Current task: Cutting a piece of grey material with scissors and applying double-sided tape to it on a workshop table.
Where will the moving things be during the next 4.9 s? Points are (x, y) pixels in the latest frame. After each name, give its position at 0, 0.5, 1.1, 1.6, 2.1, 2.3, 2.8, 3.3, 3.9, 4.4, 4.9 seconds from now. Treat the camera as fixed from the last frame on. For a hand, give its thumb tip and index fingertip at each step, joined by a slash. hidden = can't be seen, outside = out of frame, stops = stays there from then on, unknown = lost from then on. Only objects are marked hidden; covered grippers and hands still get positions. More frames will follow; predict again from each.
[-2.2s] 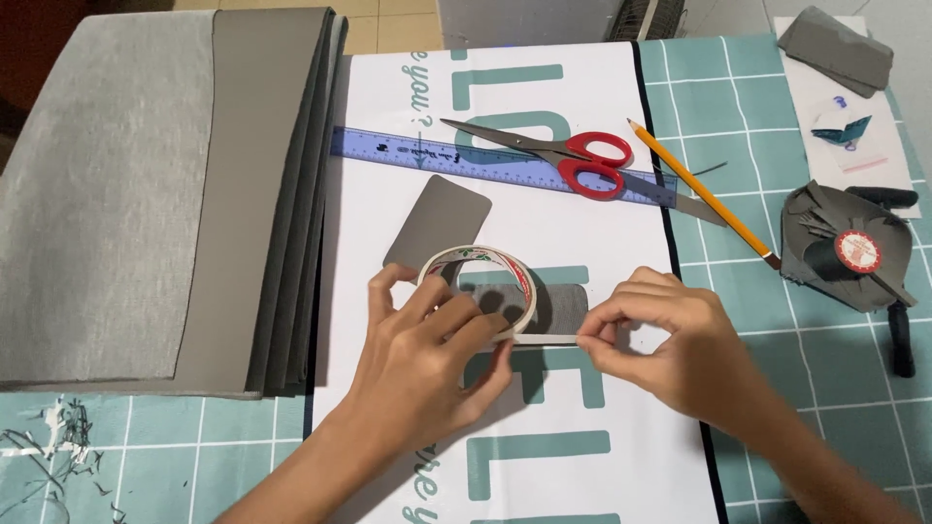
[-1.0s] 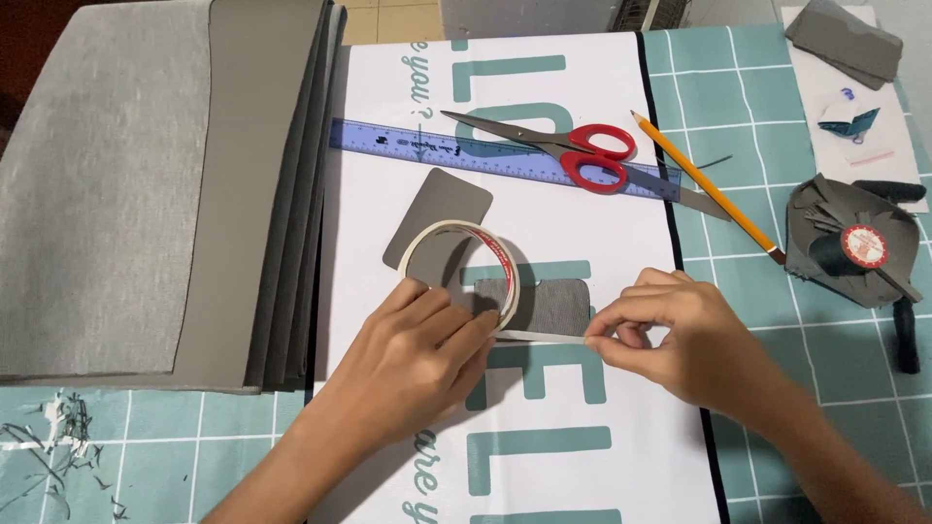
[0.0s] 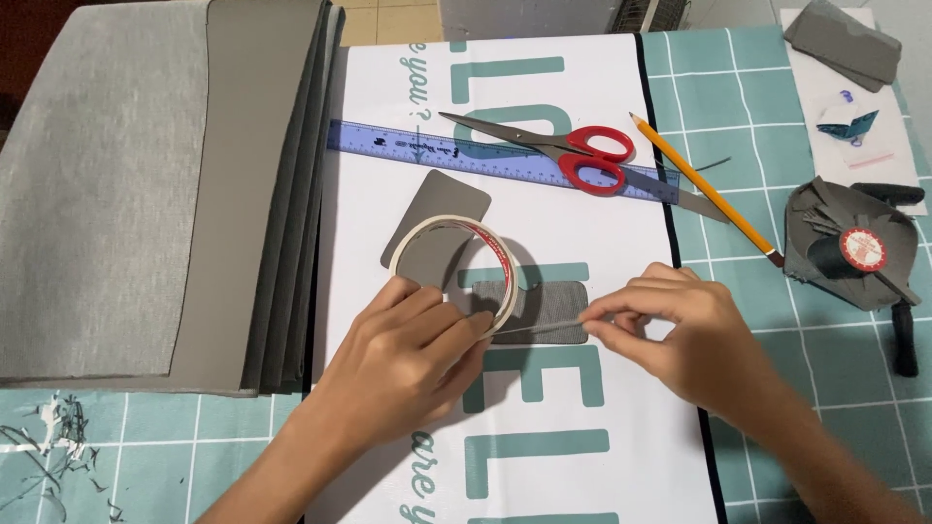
roll of double-sided tape: (453, 275) (465, 285) (463, 281) (488, 324) (514, 340) (519, 346) (519, 374) (476, 326) (471, 325) (440, 294) (468, 320)
left hand: (479, 326)/(484, 325) (486, 343)/(494, 339) (487, 340)/(497, 329) (525, 390)/(510, 367) (522, 397)/(518, 381) (526, 406)/(525, 387) (544, 413)/(528, 413) (511, 382)/(504, 388) (511, 382)/(497, 389) (490, 350)/(468, 358) (515, 378)/(471, 400)
right hand: (589, 333)/(584, 317) (577, 351)/(567, 292) (580, 344)/(581, 331) (611, 327)/(612, 321) (605, 349)/(620, 310) (599, 351)/(627, 311) (583, 368)/(615, 338) (581, 356)/(584, 312) (555, 373)/(556, 361) (607, 317)/(598, 258) (536, 386)/(534, 355)

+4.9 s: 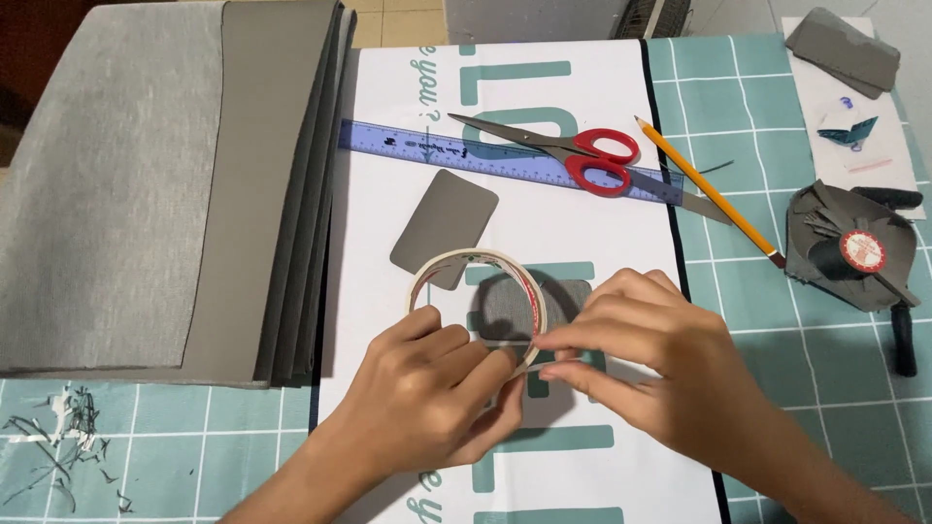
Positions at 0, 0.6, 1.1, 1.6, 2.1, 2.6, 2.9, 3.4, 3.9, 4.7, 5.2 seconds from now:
roll of double-sided tape: (476, 313) (482, 321) (476, 320) (486, 308) (486, 309) (495, 306) (485, 298) stops
red-handled scissors: (556, 147) (556, 147) (556, 147) (559, 148) (580, 132) (730, 259) (644, 364) (590, 380) (583, 377) stops
left hand: (523, 370)/(479, 391) (537, 377)/(485, 398) (526, 374)/(507, 376) (499, 341)/(487, 301) (480, 334)/(499, 290) (478, 329)/(494, 296) (473, 327)/(488, 298) (494, 354)/(504, 299) stops
right hand: (542, 379)/(541, 348) (542, 385)/(541, 379) (544, 388)/(539, 375) (609, 175)/(610, 141) (625, 156)/(608, 93) (664, 374)/(652, 323) (662, 503)/(615, 400) (586, 509)/(576, 421) (573, 509)/(583, 422) (556, 487)/(586, 424) (556, 485)/(586, 427)

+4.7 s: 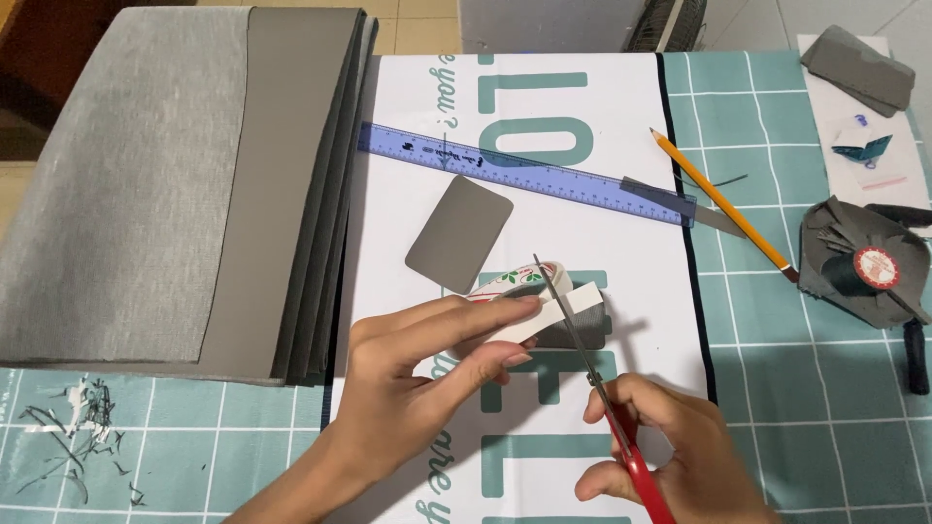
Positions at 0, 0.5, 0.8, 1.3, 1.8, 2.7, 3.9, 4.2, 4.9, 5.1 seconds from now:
roll of double-sided tape: (508, 300) (503, 298) (506, 292) (424, 236) (422, 243) stops
red-handled scissors: (594, 377) (594, 378) (597, 374) (612, 324) (604, 343) (604, 365) (577, 375) stops
small white piece of tape: hidden (574, 292) (562, 292) (542, 292) (522, 292) (530, 297) stops
left hand: (519, 351)/(528, 307) (516, 349)/(525, 306) (518, 347)/(527, 304) (428, 276)/(432, 276) (451, 267)/(469, 252) (502, 308)/(527, 318) (503, 314)/(533, 327) (505, 314)/(536, 317) (502, 311)/(531, 314) (501, 310)/(530, 313)
right hand: (566, 493)/(597, 430) (567, 490)/(597, 433) (574, 476)/(598, 425) (601, 388)/(652, 347) (603, 372)/(652, 337) (598, 490)/(573, 407) (564, 506)/(573, 424) (561, 501)/(581, 422) (564, 505)/(588, 434) (565, 498)/(587, 430)

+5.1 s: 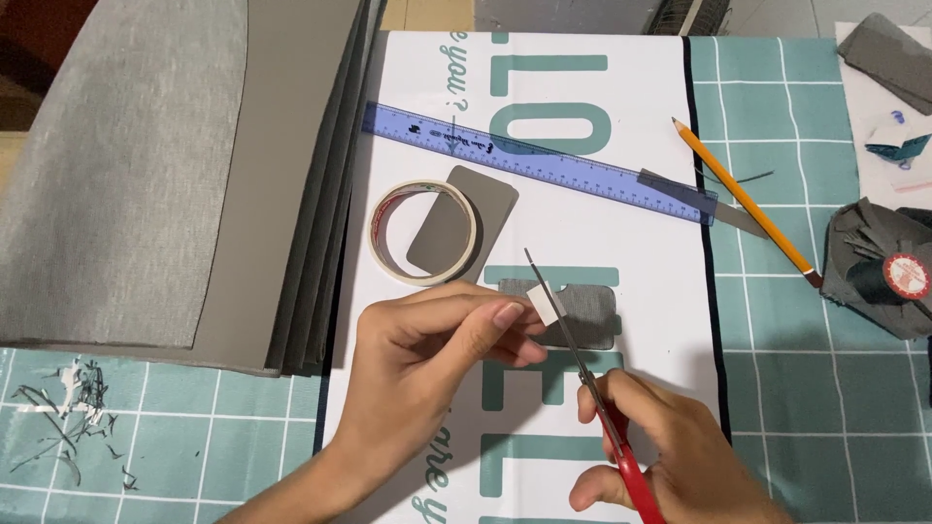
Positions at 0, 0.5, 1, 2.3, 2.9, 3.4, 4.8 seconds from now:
red-handled scissors: (585, 376) (587, 376) (581, 379) (577, 382) (606, 348) (588, 354) (681, 281)
small white piece of tape: (543, 304) (543, 303) (536, 304) (529, 309) (409, 158) hidden (521, 229)
narrow white strip of tape: hidden hidden hidden hidden (550, 285) (515, 309) (613, 330)
left hand: (509, 311)/(539, 314) (509, 313)/(540, 316) (530, 322)/(536, 329) (529, 324)/(526, 339) (481, 290)/(406, 171) (499, 295)/(518, 255) (511, 304)/(533, 251)
right hand: (564, 501)/(590, 432) (565, 495)/(595, 437) (555, 496)/(585, 435) (549, 490)/(587, 438) (585, 416)/(633, 356) (595, 393)/(639, 343) (687, 345)/(693, 297)

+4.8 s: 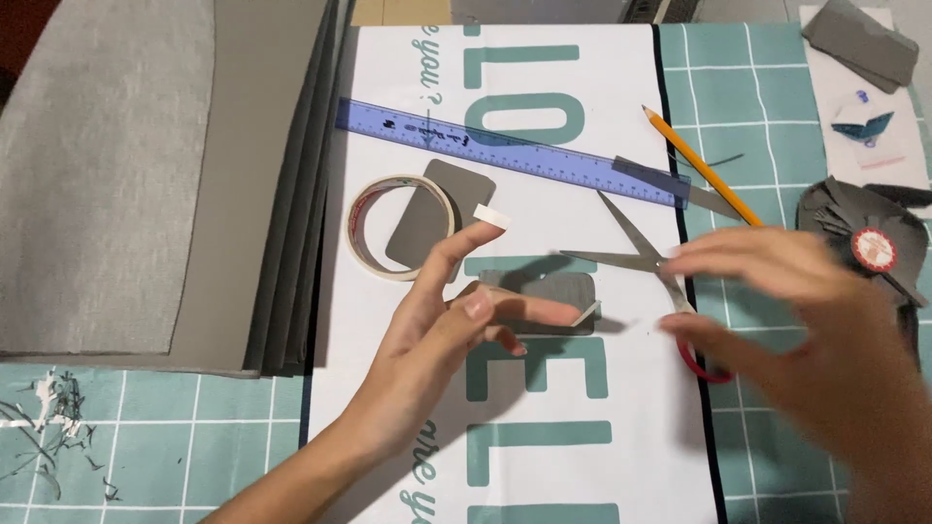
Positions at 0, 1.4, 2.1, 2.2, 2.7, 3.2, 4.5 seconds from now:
small white piece of tape: (492, 217) (605, 340) (605, 332) (608, 334) (611, 341) (612, 341) (619, 353)
left hand: (484, 292)/(507, 239) (557, 359)/(598, 327) (557, 357)/(597, 320) (559, 359)/(599, 321) (560, 362)/(600, 328) (561, 365)/(602, 328) (567, 377)/(611, 339)
right hand: (665, 326)/(670, 279) (601, 309)/(617, 338) (606, 302)/(619, 334) (602, 302)/(618, 333) (599, 301)/(621, 329) (603, 301)/(621, 331) (607, 299)/(621, 332)

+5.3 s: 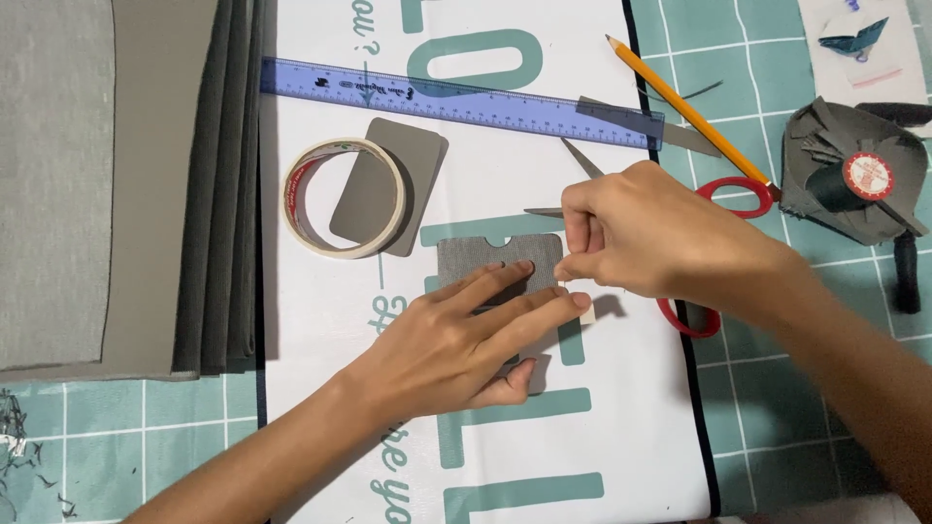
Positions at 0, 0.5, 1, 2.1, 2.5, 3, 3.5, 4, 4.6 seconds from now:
red-handled scissors: (631, 213) (631, 213) (631, 213) (631, 213) (631, 213) (631, 213) (631, 213) (631, 214) (643, 234)
small white piece of tape: (587, 314) (586, 313) (560, 293) (565, 272) (564, 272) (564, 269) (491, 213) (479, 255) (493, 239)
left hand: (528, 347)/(576, 300) (526, 346)/(575, 299) (516, 340)/(549, 285) (520, 332)/(548, 263) (519, 330)/(548, 263) (516, 330)/(546, 260) (482, 276)/(489, 225) (474, 275)/(482, 271) (417, 269)/(490, 246)
right hand: (562, 271)/(587, 265) (564, 272)/(591, 265) (565, 280)/(594, 270) (582, 278)/(591, 283) (579, 272)/(593, 279) (575, 271)/(581, 271) (663, 281)/(677, 250) (691, 293)/(697, 206) (712, 303)/(688, 267)

